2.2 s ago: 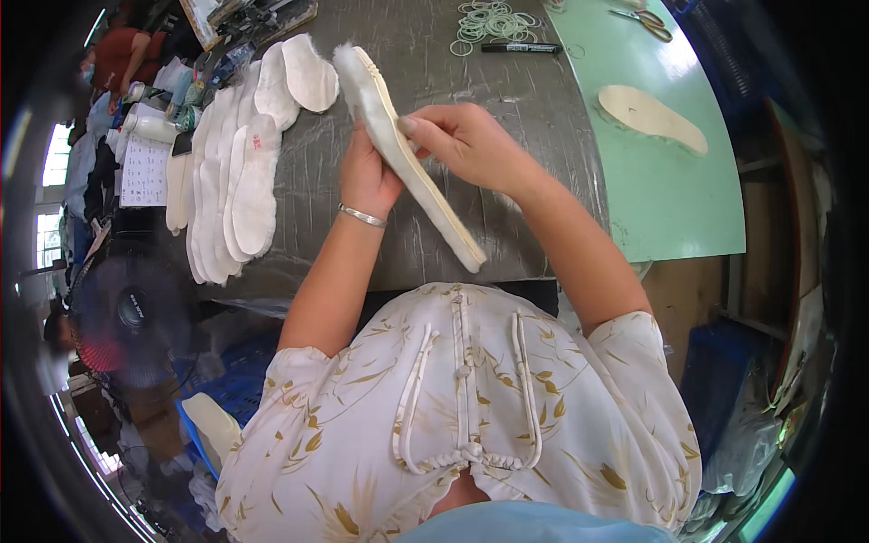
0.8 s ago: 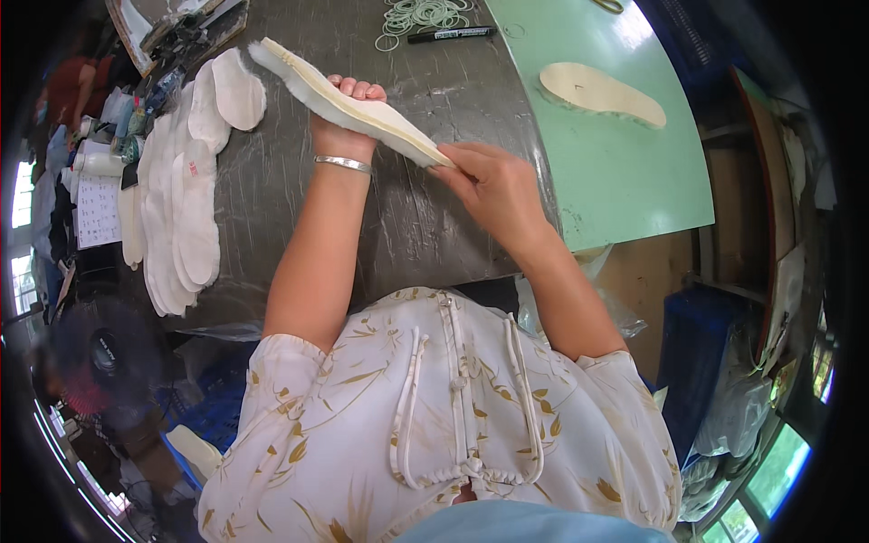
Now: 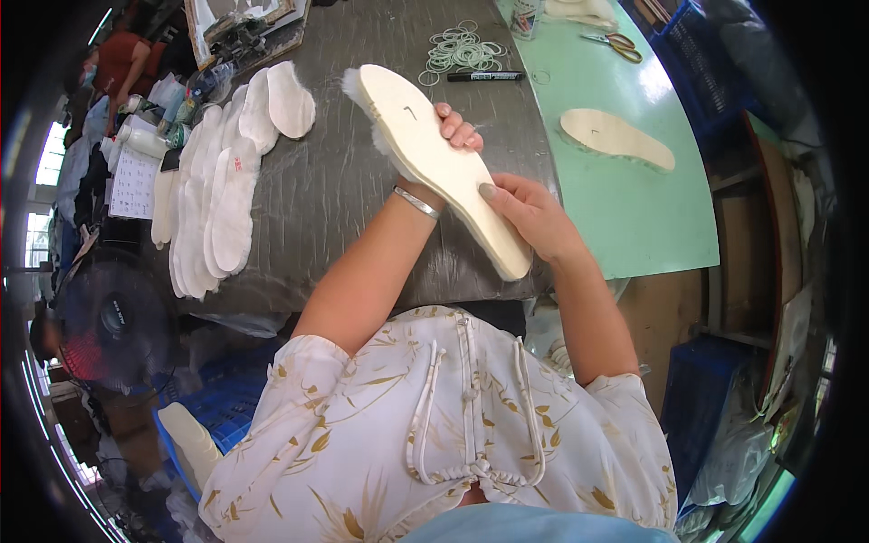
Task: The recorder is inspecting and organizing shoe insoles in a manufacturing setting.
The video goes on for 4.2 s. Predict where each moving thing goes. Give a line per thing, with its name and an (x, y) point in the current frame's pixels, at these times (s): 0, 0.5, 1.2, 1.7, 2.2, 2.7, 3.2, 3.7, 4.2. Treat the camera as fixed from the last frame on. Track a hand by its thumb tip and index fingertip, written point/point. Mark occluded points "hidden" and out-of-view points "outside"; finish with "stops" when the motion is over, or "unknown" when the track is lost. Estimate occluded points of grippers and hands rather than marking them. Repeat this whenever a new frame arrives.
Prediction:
cream insole with fleece backing: (441, 166) (553, 174) (615, 147) (590, 112) (597, 109) stops
white fleece insole: (289, 99) (289, 99) (289, 99) (289, 99) (289, 99) (303, 60) (337, 154) (395, 186) (385, 241)
left hand: (415, 104)/(438, 106) (482, 135)/(486, 130) (526, 159)/(525, 143) (309, 202)/(300, 188) (301, 196)/(294, 185) (289, 207)/(281, 194) (302, 226)/(295, 211) (321, 178)/(321, 178) (309, 233)/(316, 234)
right hand: (485, 191)/(478, 186) (594, 196)/(592, 183) (618, 159)/(614, 116) (607, 112)/(601, 80) (321, 146)/(323, 140) (346, 40)/(352, 43) (435, 163)/(419, 156) (508, 178)/(512, 183) (506, 204)/(509, 214)

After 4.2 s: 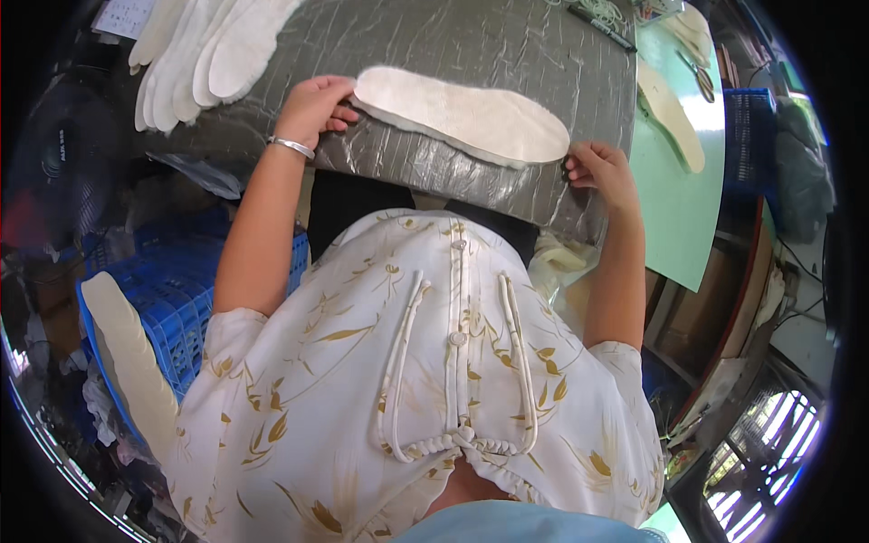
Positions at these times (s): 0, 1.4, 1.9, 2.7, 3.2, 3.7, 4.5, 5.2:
cream foam insole marked L: hidden (105, 303) (105, 315) (60, 306) (320, 65) (495, 64) (511, 125) (453, 105)
left hand: (350, 78)/(352, 85) (152, 315)/(142, 319) (158, 321)/(142, 322) (126, 289)/(119, 274) (218, 156)/(217, 140) (344, 94)/(346, 84) (394, 119)/(393, 118) (365, 108)/(362, 112)
right hand: (576, 144)/(571, 154) (163, 270)/(146, 265) (95, 289)/(95, 284) (43, 247)/(37, 240) (571, 54)/(577, 33) (641, 126)/(645, 123) (644, 180)/(642, 187) (618, 164)/(619, 179)

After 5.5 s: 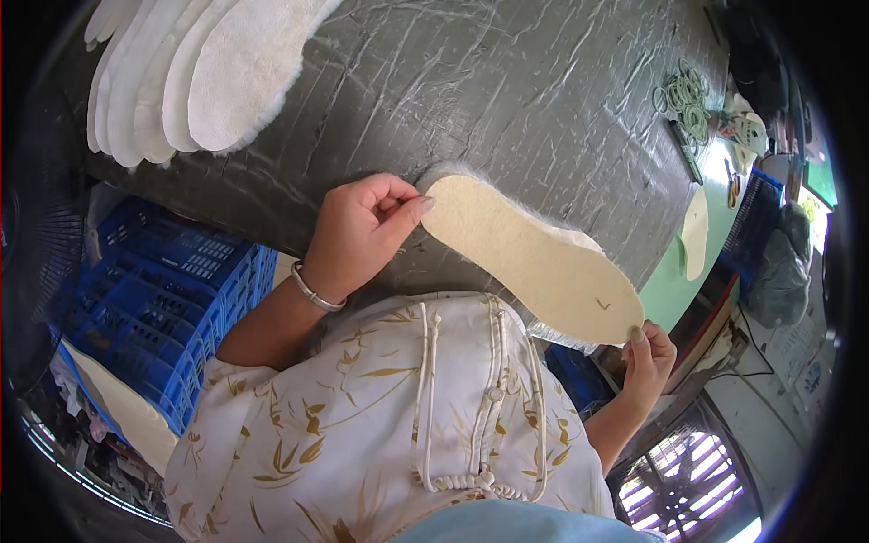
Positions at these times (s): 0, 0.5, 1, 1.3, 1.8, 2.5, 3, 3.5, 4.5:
white fleece insole: (532, 220) (532, 220) (532, 220) (532, 220) (532, 220) (532, 220) (532, 220) (532, 220) (535, 244)
cream foam insole marked L: (534, 259) (533, 260) (524, 257) (517, 254) (516, 254) (510, 255) (509, 253) (508, 248) (555, 254)
left hand: (424, 206)/(414, 205) (416, 203)/(409, 203) (398, 203)/(391, 200) (388, 205)/(380, 204) (380, 202)/(370, 202) (361, 196)/(354, 199) (360, 195)/(353, 201) (356, 184)/(351, 188) (513, 260)/(548, 224)
right hand: (637, 329)/(631, 336) (632, 330)/(628, 333) (625, 310)/(618, 308) (613, 300)/(605, 301) (604, 300)/(600, 300) (596, 294)/(592, 293) (593, 289)/(589, 289) (591, 284)/(588, 283) (593, 278)/(580, 270)

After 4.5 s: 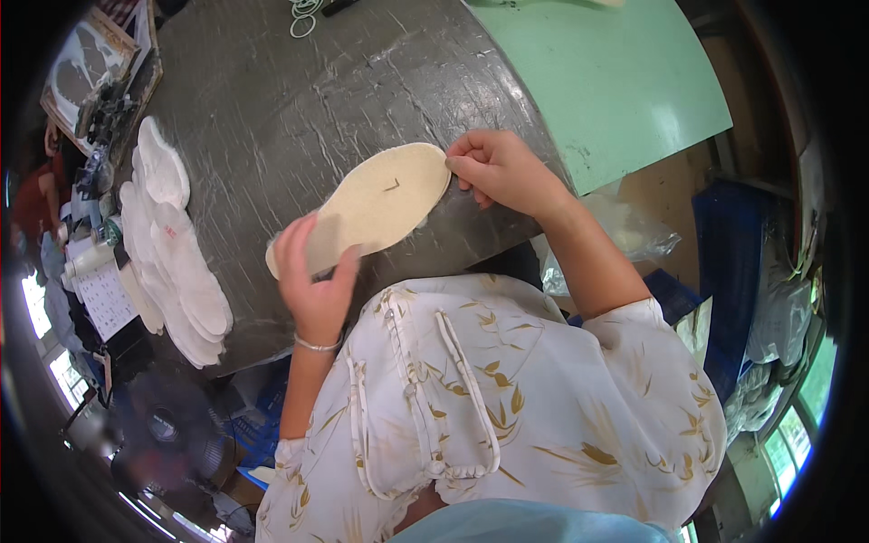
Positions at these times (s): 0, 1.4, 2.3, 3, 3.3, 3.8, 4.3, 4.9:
white fleece insole: (361, 217) (232, 305) (207, 307) (210, 301) (209, 299) (187, 304) (185, 318) (189, 313)
cream foam insole marked L: (364, 210) (191, 264) (123, 265) (137, 264) (138, 260) (124, 270) (137, 287) (147, 289)
left hand: (347, 249)/(308, 220) (184, 272)/(199, 254) (129, 299)/(150, 249) (136, 285)/(166, 240) (136, 286)/(164, 240) (139, 308)/(141, 266) (147, 325)/(143, 285) (141, 317)/(141, 277)
right hand: (451, 164)/(449, 168) (234, 288)/(216, 292) (147, 260)/(126, 275) (157, 266)/(133, 284) (159, 265)/(141, 274) (150, 291)/(143, 249) (163, 291)/(160, 283) (201, 285)/(171, 284)

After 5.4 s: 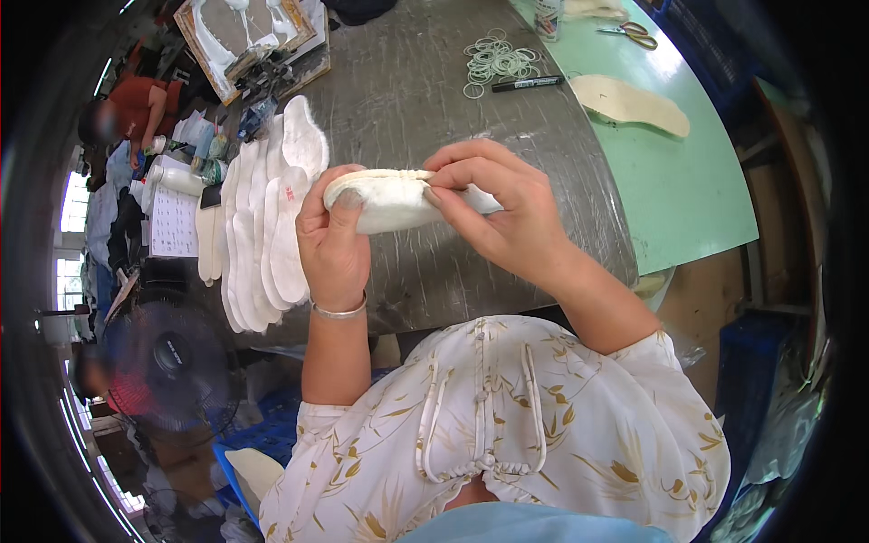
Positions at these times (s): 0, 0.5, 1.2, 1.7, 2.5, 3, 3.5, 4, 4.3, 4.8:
white fleece insole: (405, 204) (404, 211) (407, 205) (420, 201) (430, 210) (427, 209) (425, 203) (424, 200) (426, 199) (415, 168)
cream foam insole marked L: (394, 174) (395, 181) (402, 175) (416, 176) (426, 191) (425, 190) (425, 187) (425, 184) (427, 185) (403, 119)
left hand: (344, 198)/(352, 169) (333, 199)/(346, 173) (325, 200)/(332, 169) (309, 198)/(312, 171) (308, 209)/(313, 190) (299, 206)/(303, 185) (280, 209)/(281, 184) (269, 208)/(274, 186) (264, 209)/(276, 185) (392, 135)/(401, 112)
right hand: (439, 195)/(442, 182) (444, 181)/(441, 159) (460, 189)/(448, 178) (468, 197)/(464, 183) (459, 209)/(451, 192) (481, 201)/(465, 190) (529, 204)/(516, 180) (530, 203)/(520, 184) (546, 213)/(535, 187) (480, 164)/(467, 113)

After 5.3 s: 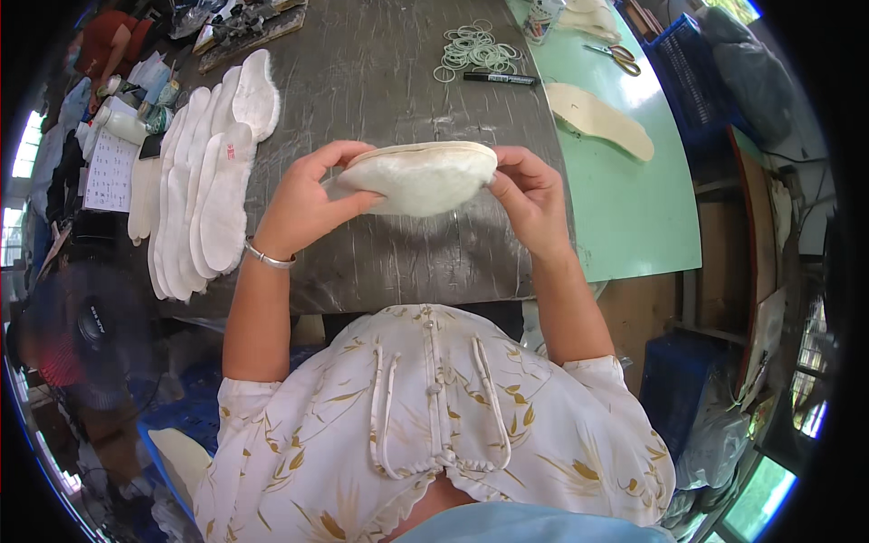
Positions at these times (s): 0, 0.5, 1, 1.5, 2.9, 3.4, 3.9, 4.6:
white fleece insole: (418, 183) (418, 215) (415, 221) (409, 221) (424, 222) (425, 226) (400, 226) (405, 221)
cream foam insole marked L: (418, 148) (428, 202) (425, 208) (427, 204) (437, 209) (434, 216) (400, 216) (402, 207)
left hand: (377, 202)/(376, 153) (392, 220)/(411, 200) (404, 230)/(423, 201) (412, 226)/(424, 186) (426, 224)/(432, 211) (421, 226)/(428, 215) (421, 241)/(410, 196) (397, 231)/(392, 217)
right hand: (484, 176)/(479, 160) (502, 214)/(501, 193) (468, 231)/(468, 213) (461, 239)/(459, 228) (473, 215)/(473, 204) (475, 231)/(473, 214) (464, 227)/(459, 217) (466, 220)/(462, 203)

